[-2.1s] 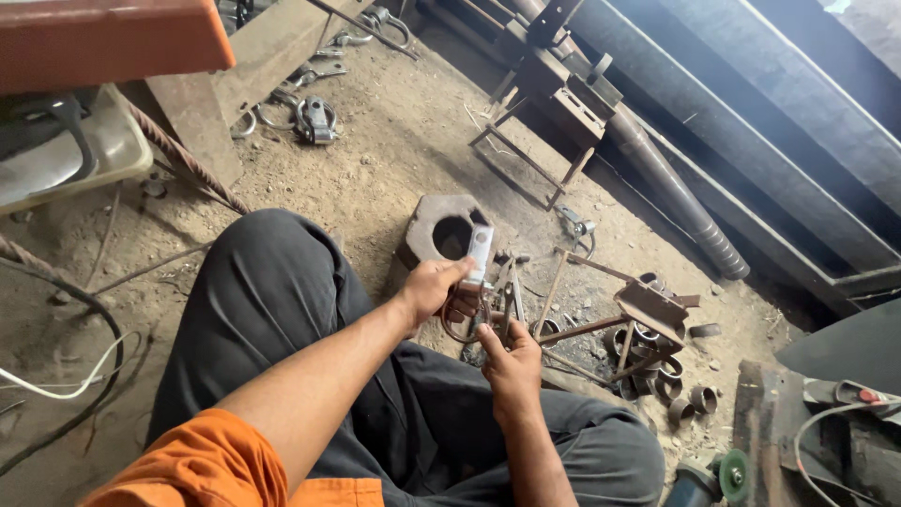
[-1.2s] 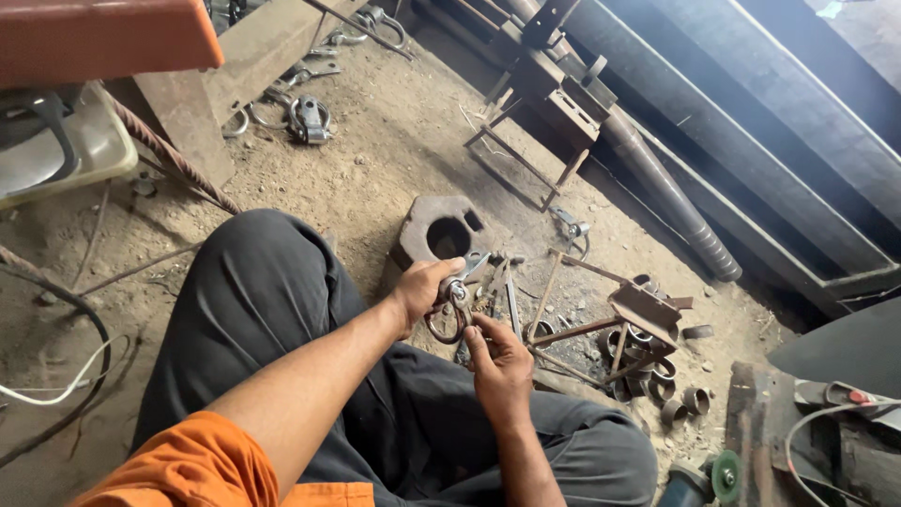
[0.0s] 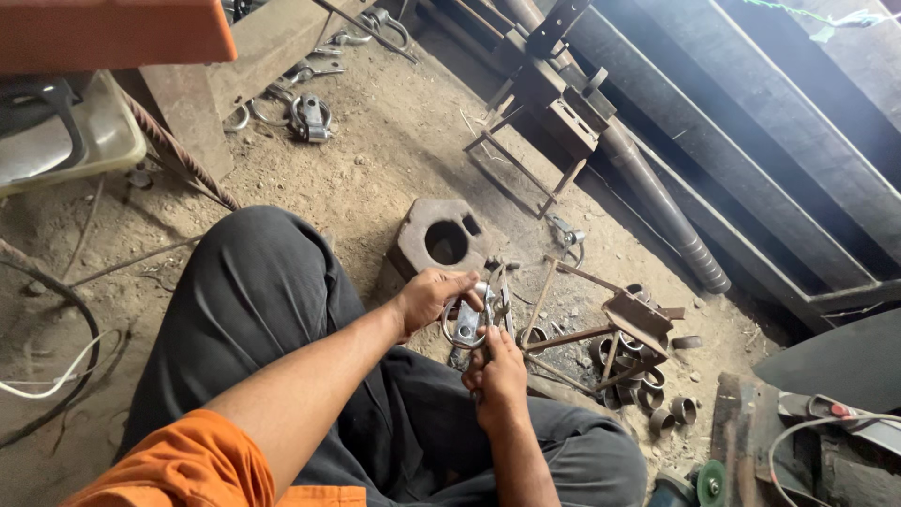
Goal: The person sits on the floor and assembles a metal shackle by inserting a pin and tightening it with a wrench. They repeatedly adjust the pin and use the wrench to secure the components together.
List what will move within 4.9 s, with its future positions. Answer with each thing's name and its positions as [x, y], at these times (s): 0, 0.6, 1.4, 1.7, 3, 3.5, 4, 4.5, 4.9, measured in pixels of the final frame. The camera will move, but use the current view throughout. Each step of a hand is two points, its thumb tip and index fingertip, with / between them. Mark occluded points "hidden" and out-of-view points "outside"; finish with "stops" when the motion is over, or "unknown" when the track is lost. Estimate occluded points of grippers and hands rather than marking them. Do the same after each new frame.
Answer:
U-shaped steel shackle: [455, 327] [456, 335] [453, 330] [448, 330] [447, 328] [449, 330] [460, 351] [468, 338] [453, 322]
folded steel strap with eye and hole: [470, 315] [473, 319] [473, 260] [469, 264] [461, 286] [461, 291] [454, 331] [460, 317] [460, 275]
steel shackle pin: hidden hidden hidden hidden [465, 295] [462, 295] [475, 318] [478, 303] [464, 280]
small steel wrench: [489, 315] [490, 321] [485, 316] [476, 314] [470, 317] [464, 317] [494, 327] [547, 294] [464, 302]
left hand: [477, 273]/[480, 305] [470, 319]/[485, 289] [467, 267]/[473, 281] [463, 269]/[474, 278] [463, 255]/[474, 288] [460, 254]/[467, 286] [477, 285]/[473, 313] [476, 271]/[481, 296] [449, 236]/[462, 264]
right hand: [493, 330]/[482, 335] [491, 330]/[486, 339] [483, 329]/[478, 336] [476, 329]/[470, 338] [474, 328]/[478, 318] [466, 324]/[469, 309] [493, 337]/[487, 315] [539, 300]/[538, 291] [462, 315]/[468, 294]

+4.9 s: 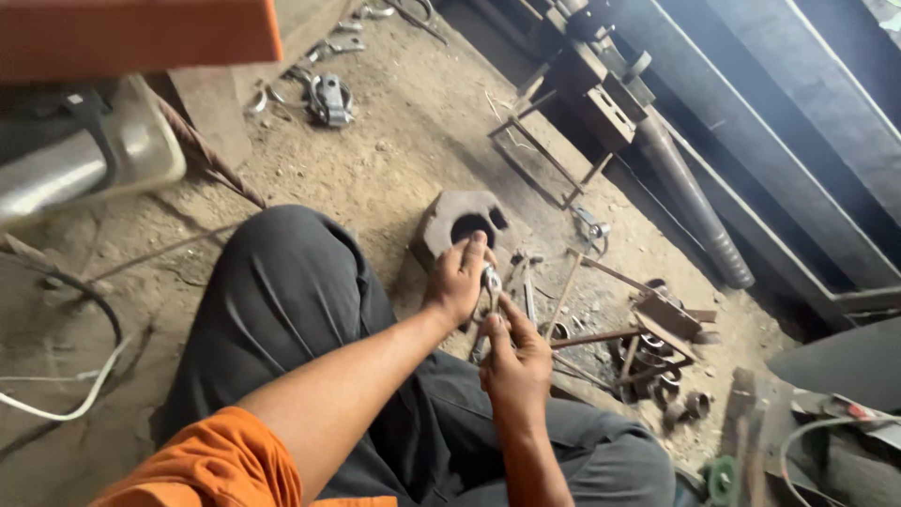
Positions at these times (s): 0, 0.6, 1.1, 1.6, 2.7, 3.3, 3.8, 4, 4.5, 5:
U-shaped steel shackle: [480, 324] [473, 376] [495, 320] [467, 360] [473, 366] [497, 349] [492, 330] [497, 325] [489, 342] [498, 353]
folded steel strap with eye and hole: [489, 275] [469, 363] [505, 280] [471, 340] [471, 342] [480, 345] [497, 296] [503, 293] [482, 331] [488, 342]
steel shackle pin: [493, 280] [501, 281] [508, 282] hidden [508, 335] [509, 318] [510, 302] [510, 295] [506, 310] [516, 320]
small steel wrench: [494, 306] [543, 308] [507, 310] [553, 317] [552, 339] [530, 326] [518, 322] [511, 319] [511, 331] [529, 332]
left hand: [479, 234]/[490, 262] [526, 336]/[519, 351] [499, 244]/[505, 264] [515, 313]/[506, 327] [514, 314]/[511, 334] [521, 293]/[511, 301] [502, 255]/[500, 278] [509, 255]/[507, 268] [506, 274]/[504, 299] [524, 292]/[522, 310]
right hand: [493, 320]/[498, 296] [543, 324]/[524, 299] [505, 320]/[513, 293] [551, 332]/[554, 306] [548, 344]/[545, 330] [524, 324]/[517, 326] [529, 335]/[514, 320] [519, 332]/[510, 314] [512, 340]/[506, 339] [523, 329]/[524, 326]

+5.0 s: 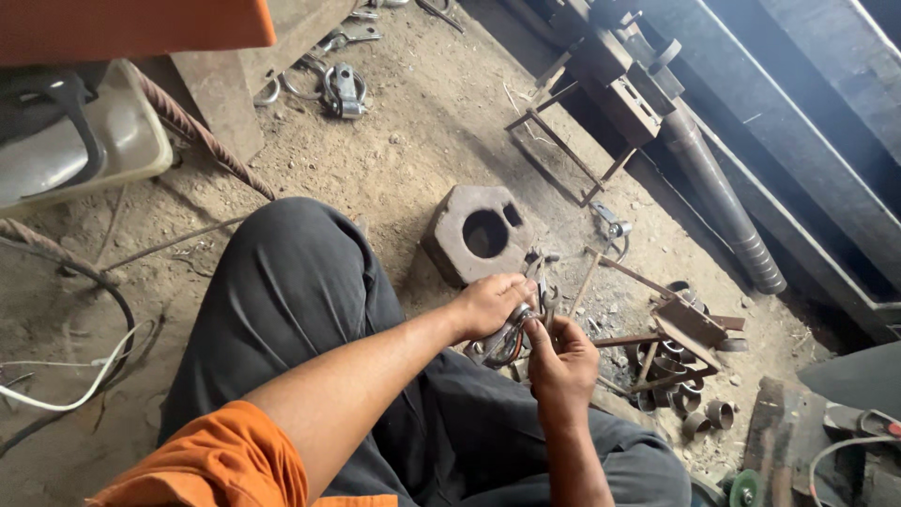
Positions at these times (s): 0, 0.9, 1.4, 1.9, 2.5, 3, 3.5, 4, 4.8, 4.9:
U-shaped steel shackle: [504, 346] [496, 333] [493, 320] [493, 335] [507, 327] [510, 327] [522, 331] [506, 334] [503, 327] [500, 324]
folded steel strap with eye and hole: [494, 335] [492, 320] [497, 289] [486, 326] [527, 310] [532, 310] [542, 312] [530, 321] [524, 321] [520, 318]
steel shackle pin: [524, 313] [516, 303] [506, 289] [508, 301] [514, 292] [515, 285] [522, 292] [522, 295] [524, 290] [519, 287]
small steel wrench: [536, 325] [535, 315] [517, 311] [521, 317] hidden hidden hidden hidden hidden hidden
left hand: [533, 284]/[530, 303] [516, 270]/[515, 286] [498, 254]/[501, 273] [512, 275]/[507, 291] [521, 273]/[533, 284] [528, 296]/[532, 278] [521, 297]/[515, 288] [525, 297]/[524, 291] [522, 278]/[508, 279] [525, 286]/[520, 282]
right hand: [530, 322]/[532, 319] [542, 327]/[538, 315] [520, 316]/[519, 303] [519, 314]/[520, 301] [538, 309]/[543, 290] [534, 311]/[540, 285] [548, 314]/[553, 294] [527, 311]/[524, 306] [524, 309]/[522, 294] [524, 305]/[523, 288]

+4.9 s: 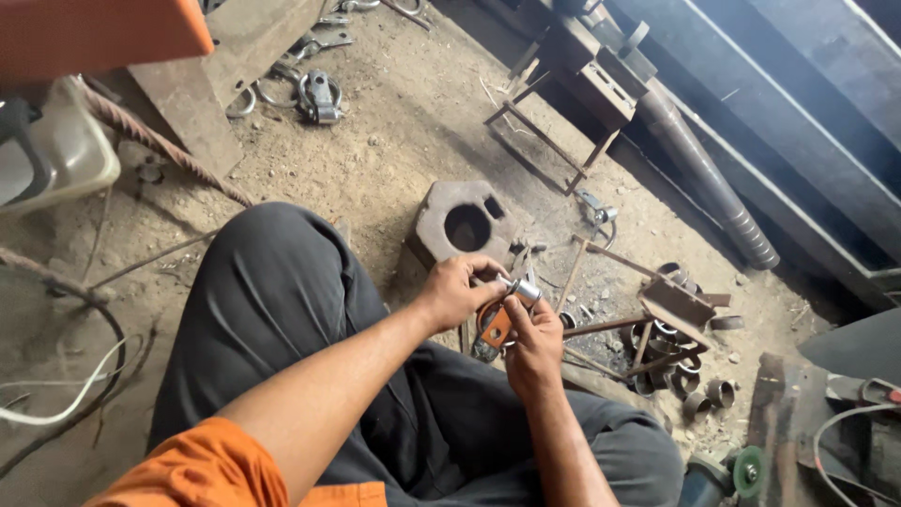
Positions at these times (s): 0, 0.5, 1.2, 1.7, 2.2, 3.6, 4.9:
U-shaped steel shackle: [489, 320] [491, 301] [457, 306] hidden hidden hidden hidden
folded steel strap with eye and hole: [508, 313] [514, 289] [513, 295] [510, 302] [481, 250] [467, 240] [458, 261]
steel shackle pin: [504, 282] [440, 249] hidden hidden hidden hidden hidden
ball-peen hammer: [529, 265] [529, 265] [529, 265] [529, 265] [529, 265] [530, 283] [571, 238]
left hand: [509, 281]/[505, 276] [427, 250]/[426, 257] [477, 289]/[477, 299] [490, 302]/[489, 297] [486, 263]/[487, 254] [464, 239]/[468, 253] [444, 264]/[440, 267]
right hand: [511, 299]/[510, 283] [517, 279]/[513, 275] [551, 289]/[543, 292] [513, 310]/[514, 296] [535, 305]/[517, 296] [530, 281]/[536, 273] [576, 274]/[562, 301]

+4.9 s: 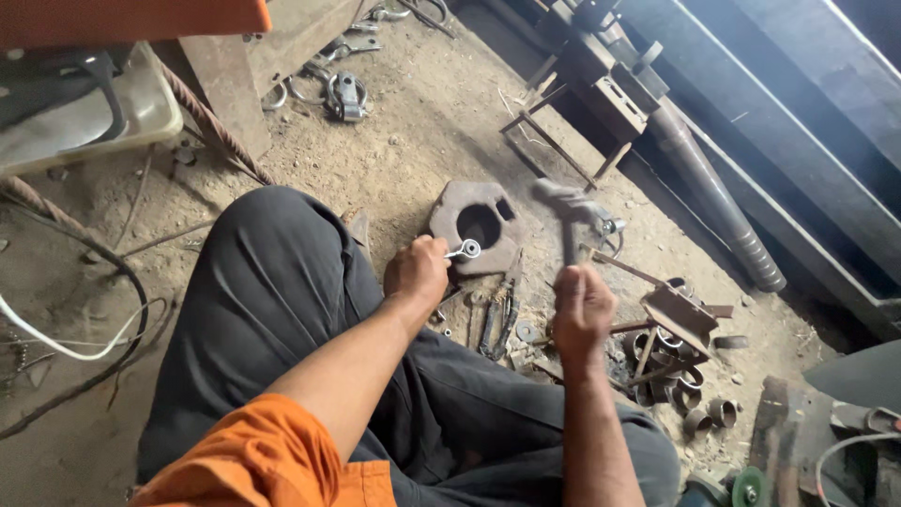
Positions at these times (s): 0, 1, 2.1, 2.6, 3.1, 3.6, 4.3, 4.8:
folded steel strap with eye and hole: [459, 252] [445, 247] [446, 247] [447, 249] [450, 235] [441, 237] stops
ball-peen hammer: [569, 232] [498, 253] [501, 245] [512, 246] [531, 241] [501, 245] [501, 238] [484, 240]
left hand: [445, 255]/[441, 257] [426, 254]/[428, 249] [429, 255]/[428, 250] [426, 255]/[429, 252] [446, 243]/[444, 248] [438, 253]/[426, 260] [423, 266]/[424, 270] [425, 258]/[425, 265]
right hand: [572, 266]/[557, 294] [510, 277]/[514, 292] [512, 272]/[515, 292] [518, 273]/[517, 293] [536, 269]/[536, 298] [516, 271]/[522, 290] [506, 264]/[503, 279] [498, 273]/[508, 293]

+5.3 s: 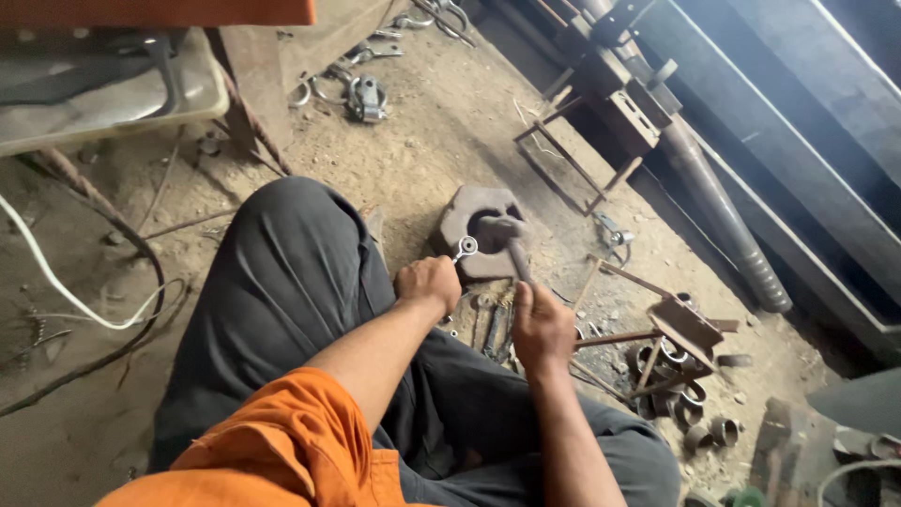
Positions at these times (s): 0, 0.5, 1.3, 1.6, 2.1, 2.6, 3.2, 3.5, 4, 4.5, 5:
folded steel strap with eye and hole: [462, 251] [450, 240] [461, 252] [465, 252] [480, 232] [475, 233] [488, 255] [487, 278] [451, 255] [448, 250] [456, 253]
ball-peen hammer: [515, 252] [521, 257] [530, 246] [538, 249] [507, 270] [506, 270] [501, 261] [500, 258] [506, 258] [561, 242] [498, 252]
left hand: [441, 276]/[442, 278] [445, 240]/[450, 262] [452, 261]/[436, 264] [460, 263]/[451, 265] [473, 239]/[486, 240] [469, 240]/[483, 244] [489, 271]/[485, 271] [484, 283]/[488, 248] [448, 260]/[444, 269] [439, 255]/[436, 267] [449, 258]/[438, 262]
right hand: [517, 284]/[521, 298] [523, 287]/[528, 306] [531, 276]/[527, 295] [534, 281]/[532, 295] [513, 308]/[523, 294] [517, 311]/[522, 294] [497, 287]/[492, 282] [508, 293]/[501, 295] [514, 299]/[526, 287] [558, 281]/[550, 297] [514, 291]/[520, 309]

